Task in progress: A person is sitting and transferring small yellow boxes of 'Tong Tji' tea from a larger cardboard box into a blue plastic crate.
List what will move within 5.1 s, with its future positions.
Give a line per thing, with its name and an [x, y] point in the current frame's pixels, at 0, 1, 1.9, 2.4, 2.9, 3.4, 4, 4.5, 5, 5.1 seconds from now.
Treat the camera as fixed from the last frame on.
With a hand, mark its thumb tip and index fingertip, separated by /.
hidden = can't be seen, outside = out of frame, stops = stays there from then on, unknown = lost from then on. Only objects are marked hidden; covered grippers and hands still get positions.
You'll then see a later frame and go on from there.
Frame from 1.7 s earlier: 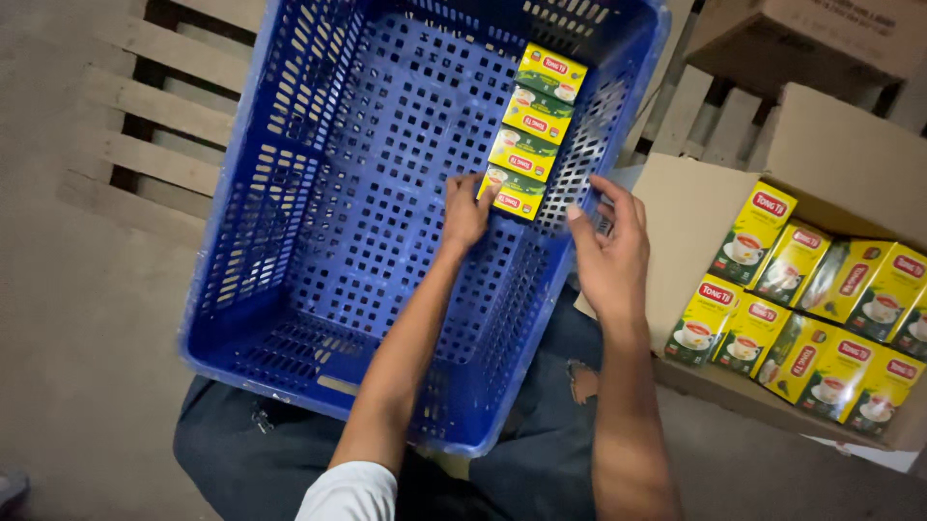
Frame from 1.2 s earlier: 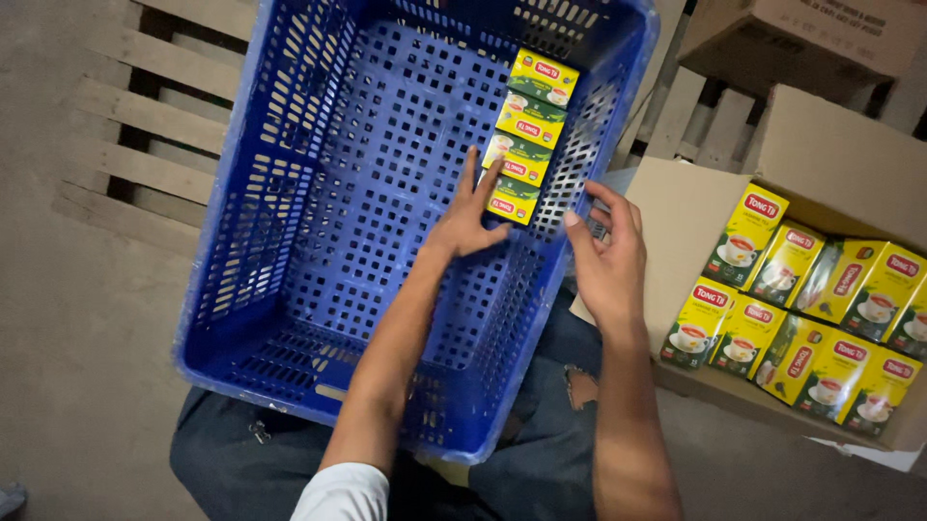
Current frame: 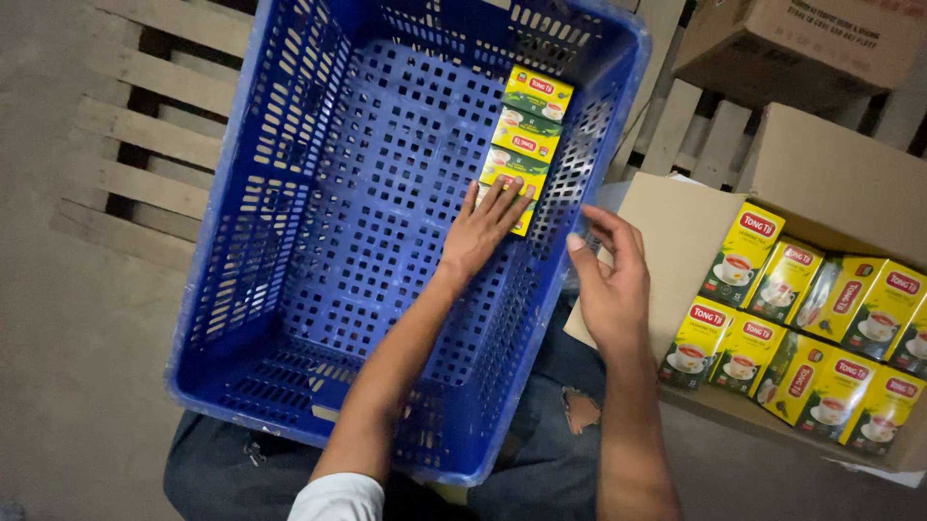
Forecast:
yellow Tong Tji tea box: [831, 392] [831, 392] [845, 380] [868, 406] outside [893, 378] [501, 311] [472, 260] [492, 249] [493, 248]
left hand: [517, 224]/[532, 194] [469, 273]/[471, 212] [396, 358]/[392, 312] [398, 358]/[392, 316] [400, 355]/[394, 311] [406, 362]/[404, 321] [457, 334]/[445, 257] [464, 267]/[442, 224] [496, 246]/[477, 217] [498, 241]/[480, 212]
right hand: [575, 240]/[587, 210] [658, 248]/[665, 232] [810, 360]/[876, 347] [847, 388]/outside outside [909, 422]/outside [526, 344]/[552, 275] [546, 268]/[547, 247] [573, 253]/[577, 232] [576, 252]/[580, 233]

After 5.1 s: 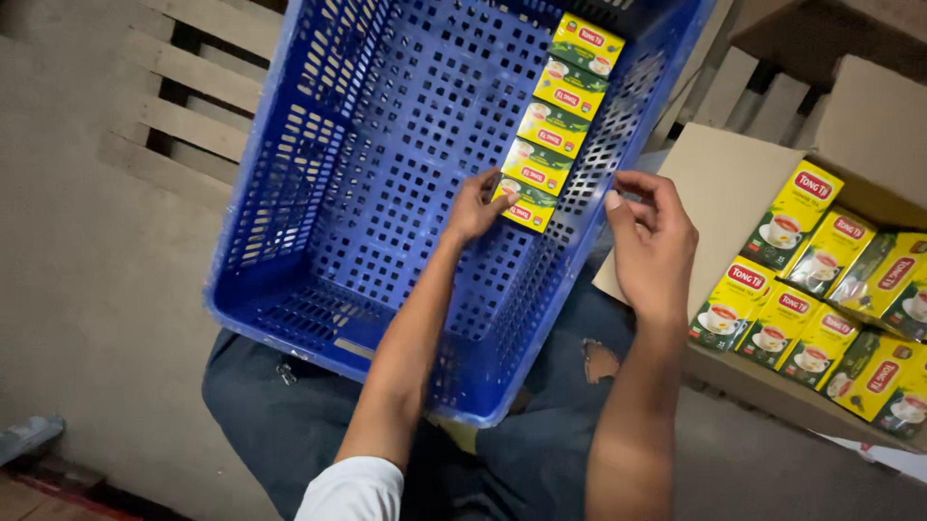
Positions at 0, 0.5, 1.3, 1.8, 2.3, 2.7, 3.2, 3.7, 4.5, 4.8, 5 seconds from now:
yellow Tong Tji tea box: [914, 294] [914, 294] [914, 294] [914, 294] [914, 294] [914, 294] [914, 294] [914, 294] [922, 262] [912, 258] [914, 268]
left hand: [530, 197]/[513, 168] [512, 191]/[501, 169] [511, 225]/[531, 161] [510, 222]/[521, 156] [521, 228]/[502, 150] [515, 227]/[499, 155] [482, 238]/[476, 160] [475, 348]/[470, 292] [467, 322]/[466, 273] [469, 326]/[467, 281] [463, 325]/[460, 282]
right hand: [616, 198]/[623, 179] [605, 200]/[613, 177] [634, 183]/[639, 185] [636, 187]/[636, 187] [631, 192]/[634, 186] [628, 196]/[627, 192] [627, 194]/[632, 195] [834, 352]/[845, 294] [875, 249]/outside [874, 253]/outside [876, 267]/outside

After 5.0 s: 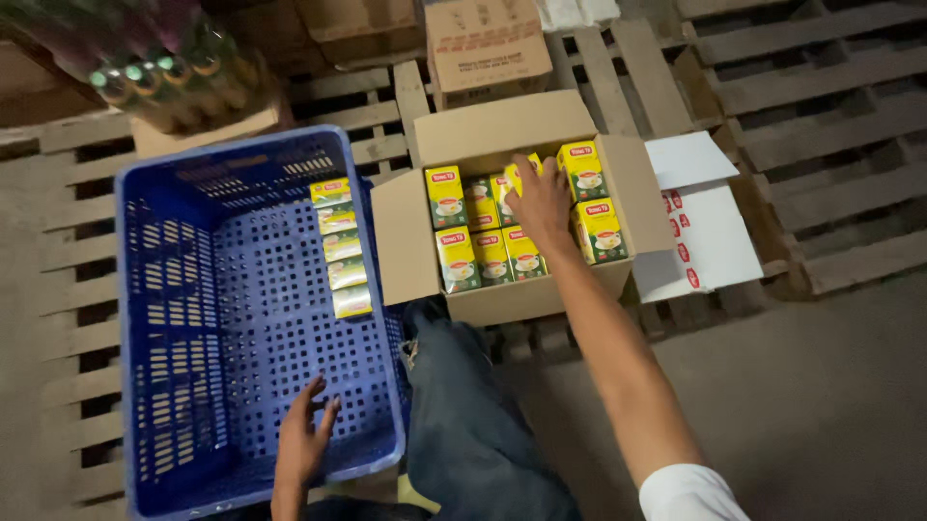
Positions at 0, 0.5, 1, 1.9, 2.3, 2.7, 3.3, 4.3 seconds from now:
yellow Tong Tji tea box: [527, 181] [482, 189] [360, 272] [312, 335] [362, 340] [370, 333] [353, 329] [355, 327]
left hand: [336, 403]/[321, 376] [331, 402]/[314, 377] [319, 404]/[303, 382] [294, 342]/[282, 331] [350, 342]/[333, 341] [360, 328]/[352, 325] [351, 331]/[323, 323] [360, 349]/[330, 302]
right hand: [514, 193]/[519, 161] [495, 184]/[512, 134] [374, 278]/[386, 244] [321, 302]/[325, 284] [347, 268]/[341, 269] [347, 270]/[340, 274] [342, 274]/[336, 275] [346, 288]/[344, 280]

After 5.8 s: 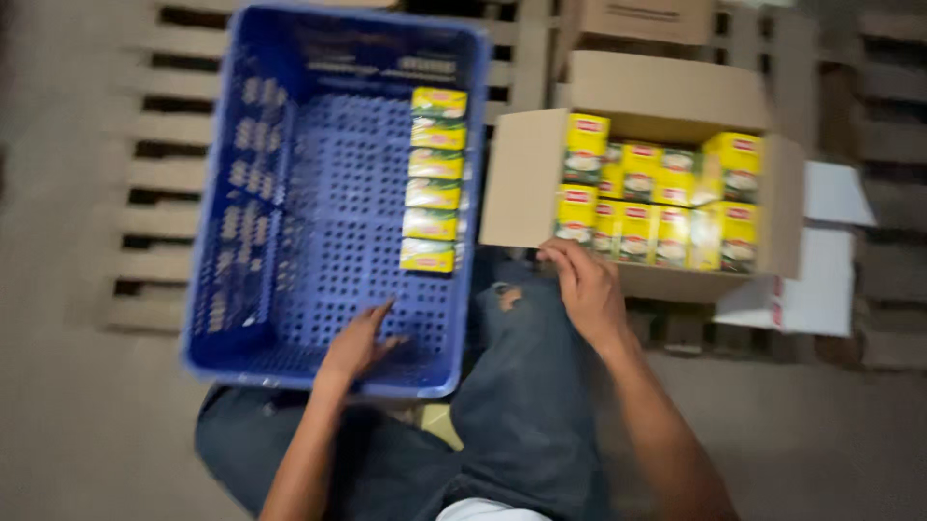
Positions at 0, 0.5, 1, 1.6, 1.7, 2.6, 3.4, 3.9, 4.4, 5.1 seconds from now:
yellow Tong Tji tea box: [737, 168] [727, 162] [696, 164] [736, 146] [740, 143] [430, 256] [394, 302] [431, 292] stops
left hand: [397, 340]/[394, 302] [394, 344]/[387, 306] [397, 350]/[389, 321] [387, 339]/[382, 310] [386, 336]/[380, 305] [393, 278]/[379, 243] [386, 301]/[375, 293] [423, 289]/[415, 289] [418, 283]/[402, 258] [420, 315]/[394, 253]
right hand: [551, 249]/[539, 248] [706, 181]/[747, 178] [673, 176]/[728, 173] [730, 169]/[797, 144] [739, 159]/[793, 146] [445, 253]/[440, 229] [450, 246]/[459, 222] [445, 249]/[449, 227] [441, 254]/[441, 233] [438, 257]/[435, 241]

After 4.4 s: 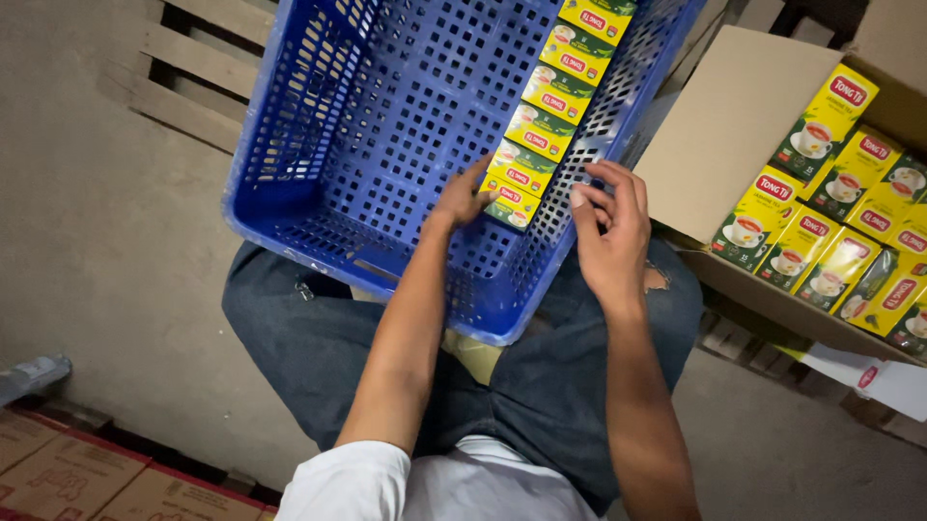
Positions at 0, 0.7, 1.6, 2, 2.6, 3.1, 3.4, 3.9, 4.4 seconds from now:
yellow Tong Tji tea box: [913, 318] [913, 318] [913, 318] [913, 318] [913, 318] outside outside outside [828, 249]
left hand: [500, 192]/[492, 154] [493, 231]/[491, 151] [493, 231]/[486, 149] [485, 229]/[488, 151] [472, 221]/[473, 150] [456, 232]/[450, 179] [457, 220]/[453, 184] [458, 209]/[459, 177] [465, 225]/[454, 190]
right hand: [580, 195]/[591, 168] [574, 198]/[579, 174] [572, 202]/[575, 178] [577, 209]/[578, 187] [768, 308]/[764, 292] outside [909, 282]/outside outside [860, 280]/outside

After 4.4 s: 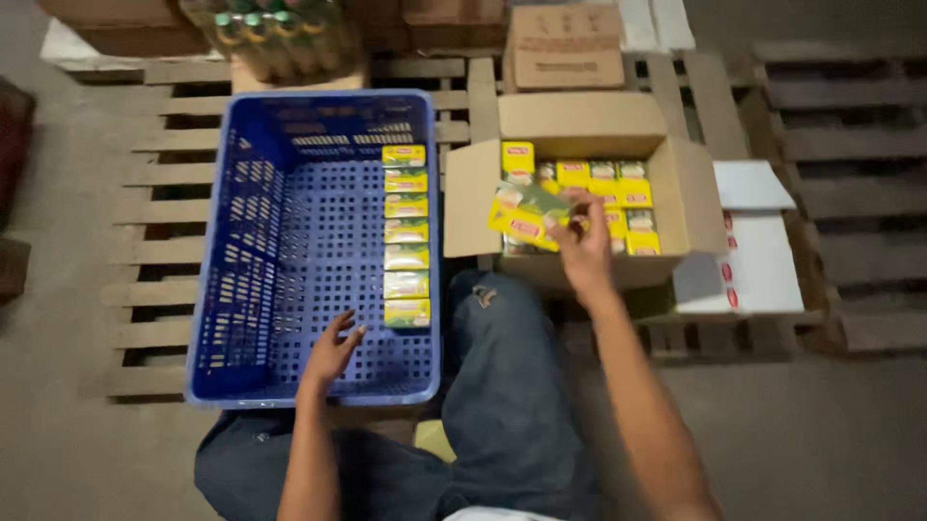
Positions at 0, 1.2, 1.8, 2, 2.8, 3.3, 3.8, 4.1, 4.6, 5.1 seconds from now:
yellow Tong Tji tea box: [529, 216] [372, 318] [402, 341] stops
left hand: [367, 328]/[355, 312] [363, 336]/[364, 309] [383, 339]/[385, 314] [387, 334]/[390, 307] [388, 354]/[373, 305] [394, 367]/[380, 322] [400, 360]/[374, 324] [382, 353]/[363, 319] [368, 352]/[351, 336] [368, 356]/[355, 340]
right hand: [547, 220]/[566, 192] [392, 330]/[366, 285] [380, 301]/[373, 271] [381, 300]/[369, 271] [391, 305]/[372, 279] [392, 271]/[380, 255] [425, 276]/[414, 263] [531, 214]/[531, 199] [502, 180]/[528, 162] [499, 174]/[536, 153]

